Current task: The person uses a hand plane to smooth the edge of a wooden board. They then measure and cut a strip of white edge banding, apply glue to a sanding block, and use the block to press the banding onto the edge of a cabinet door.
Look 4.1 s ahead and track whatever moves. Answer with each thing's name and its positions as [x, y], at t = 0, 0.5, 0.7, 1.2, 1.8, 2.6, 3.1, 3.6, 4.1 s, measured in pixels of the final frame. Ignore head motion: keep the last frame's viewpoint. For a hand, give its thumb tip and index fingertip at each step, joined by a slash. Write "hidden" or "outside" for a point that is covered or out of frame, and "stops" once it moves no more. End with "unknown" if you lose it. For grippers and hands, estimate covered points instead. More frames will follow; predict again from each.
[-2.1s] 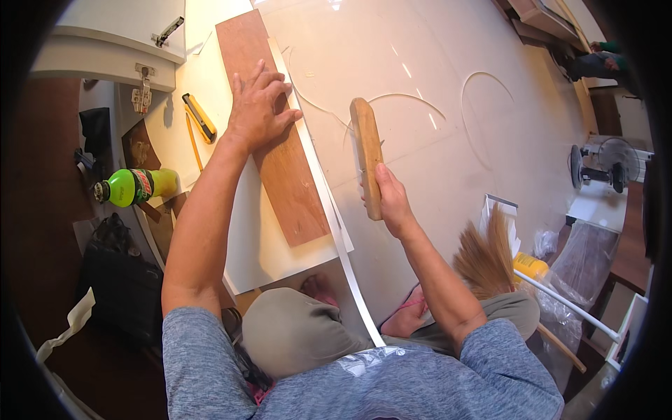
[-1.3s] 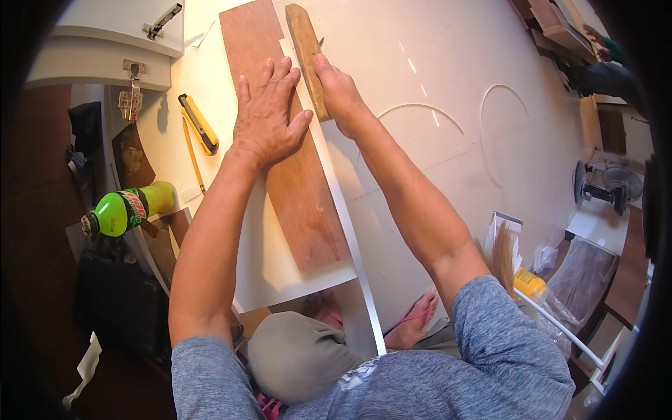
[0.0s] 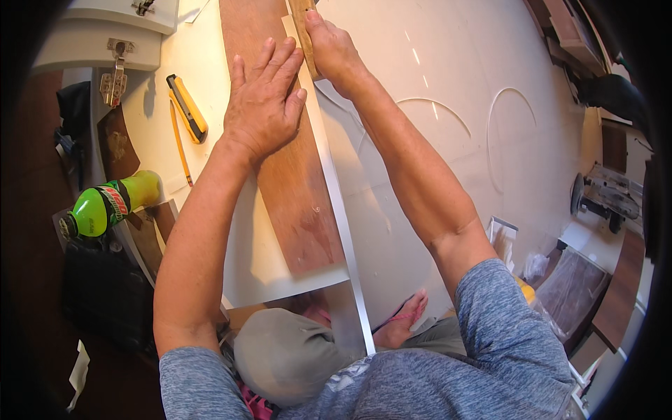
wooden hand plane: [303, 23] [310, 38] [313, 48] [321, 69] [331, 113] [397, 217] [373, 175] [350, 113] [320, 78]
white edge banding strip: [332, 184] [332, 186] [333, 190] [337, 202] [336, 210] [336, 219] [321, 212] [338, 222] [339, 226]
right hand: [315, 16]/[304, 32] [322, 40]/[311, 54] [325, 49]/[312, 63] [332, 72]/[318, 81] [343, 122]/[327, 125] [407, 230]/[387, 238] [390, 188]/[365, 196] [365, 121]/[340, 126] [332, 63]/[308, 66]

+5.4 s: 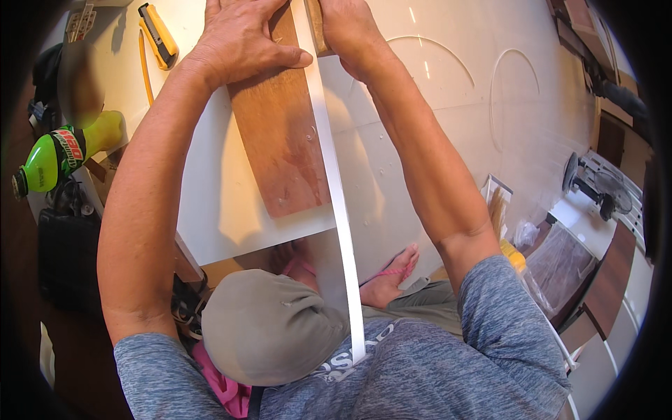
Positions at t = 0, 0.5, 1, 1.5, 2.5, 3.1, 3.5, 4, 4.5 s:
wooden hand plane: [316, 13] [327, 33] [355, 61] outside [322, 18] [320, 28] [360, 110] [390, 129] [367, 100]
white edge banding strip: [332, 168] [332, 175] [329, 162] [329, 159] [330, 162] [330, 167] [329, 167] [312, 140] [330, 113]
left hand: [307, 61]/outside [308, 60]/outside [305, 63]/outside [309, 63]/outside [313, 61]/outside [310, 61]/outside [301, 57]/outside [294, 47]/outside [302, 58]/outside
right hand: outside [332, 33]/[318, 52] [368, 71]/[340, 81] outside [336, 15]/[315, 32] [330, 26]/[320, 39] [375, 124]/[350, 132] [407, 144]/[374, 150] [386, 112]/[352, 112]

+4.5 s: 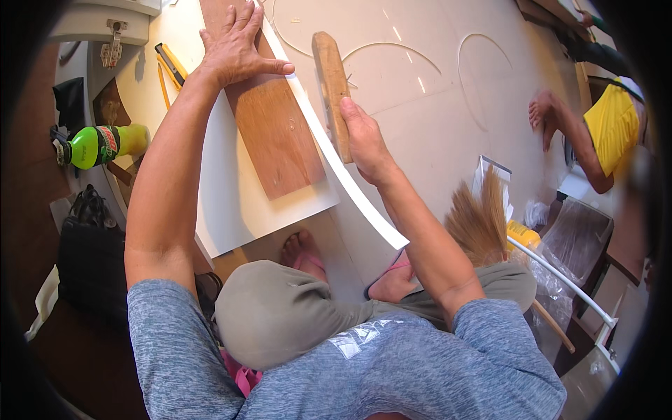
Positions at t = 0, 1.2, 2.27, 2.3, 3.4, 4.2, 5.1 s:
wooden hand plane: [334, 94] [284, 32] [332, 105] [335, 110] [328, 77] [298, 38] [304, 48]
white edge banding strip: [313, 118] [304, 125] [306, 122] [305, 120] [306, 102] [304, 102] [301, 115]
left hand: [283, 76]/[258, 10] [283, 81]/[257, 15] [283, 75]/[253, 16] [283, 73]/[254, 15] [298, 93]/[273, 26] [296, 92]/[272, 25] [296, 101]/[268, 27]
right hand: [348, 98]/[326, 109] [289, 14]/[279, 35] [345, 113]/[327, 127] [349, 114]/[331, 130] [328, 84]/[320, 96] [291, 48]/[294, 58] [313, 42]/[300, 62]

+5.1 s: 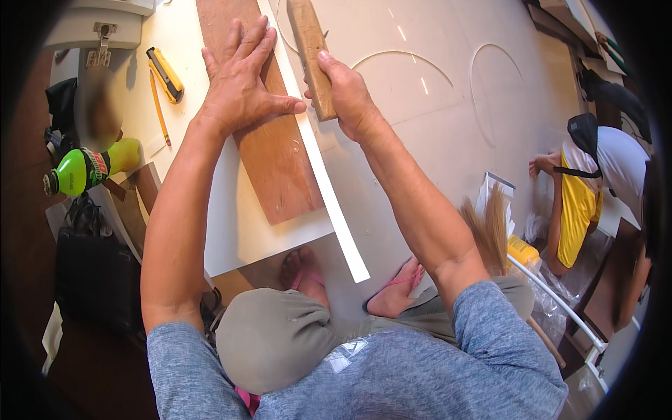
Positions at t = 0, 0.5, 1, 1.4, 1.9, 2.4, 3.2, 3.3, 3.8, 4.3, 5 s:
wooden hand plane: [312, 57] [287, 27] [306, 76] [341, 146] [290, 32] [304, 70] [380, 163] [378, 157] [348, 113] [298, 58] [312, 89]
white edge banding strip: [307, 131] [309, 136] [308, 136] [306, 132] [306, 127] [307, 132] [306, 125] [304, 123] [287, 71] [293, 86] [301, 106]
left hand: [302, 116]/[272, 30] [300, 106]/[277, 32] [298, 105]/[277, 31] [295, 101]/[274, 31] [295, 100]/[275, 34] [297, 102]/[262, 36] [295, 107]/[281, 57] [306, 121]/[281, 59] [294, 90]/[272, 31] [300, 113]/[272, 27] [298, 104]/[260, 31]
right hand: [323, 51]/[306, 71] [292, 14]/[285, 40] [312, 85]/[303, 91] [351, 163]/[335, 160] [296, 26]/[287, 46] [308, 76]/[300, 87] [391, 177]/[371, 187] [393, 171]/[370, 182] [362, 124]/[341, 133] [311, 58]/[296, 71] [319, 96]/[307, 107]

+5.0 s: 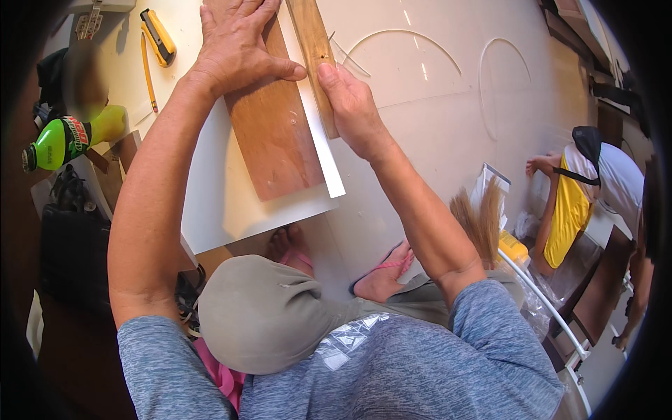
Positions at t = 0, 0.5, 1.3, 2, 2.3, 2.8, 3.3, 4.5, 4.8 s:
wooden hand plane: [317, 58] [337, 118] [306, 25] [302, 13] [303, 18] [315, 51] [321, 80] [319, 51] [307, 20]
white edge banding strip: [302, 76] [300, 67] [290, 40] [293, 50] [293, 54] [297, 61] [295, 58] [293, 33] [292, 35]
left hand: [300, 73]/outside [295, 75]/outside [302, 92]/outside [303, 79]/outside [305, 79]/outside [308, 77]/outside [299, 76]/outside [303, 91]/[284, 2] [305, 85]/outside
right hand: [324, 65]/[309, 77] [354, 133]/[331, 127] [319, 21]/[296, 33] outside [305, 11]/[294, 20] [321, 49]/[305, 64] [329, 93]/[316, 101] [335, 51]/[312, 62] [316, 15]/[298, 34]

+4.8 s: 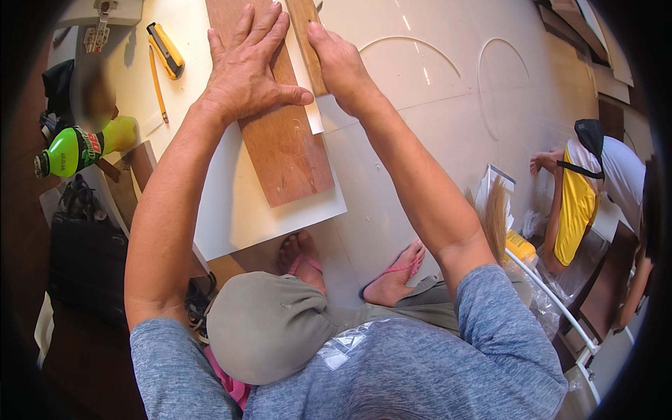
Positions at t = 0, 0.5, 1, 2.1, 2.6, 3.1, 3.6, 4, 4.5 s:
wooden hand plane: [308, 31] [318, 71] [326, 80] [325, 103] [341, 110] [318, 70] [327, 102] [330, 114] [380, 166]
white edge banding strip: [294, 47] [293, 51] [293, 54] [294, 63] [295, 59] [296, 62] [299, 69] [299, 71] [291, 47]
right hand: [316, 27]/[300, 45] [326, 76]/[312, 88] [341, 84]/[317, 89] [335, 114]/[324, 116] [353, 118]/[331, 121] [326, 67]/[308, 83] [336, 106]/[321, 117] [341, 121]/[326, 126] [393, 183]/[375, 182]

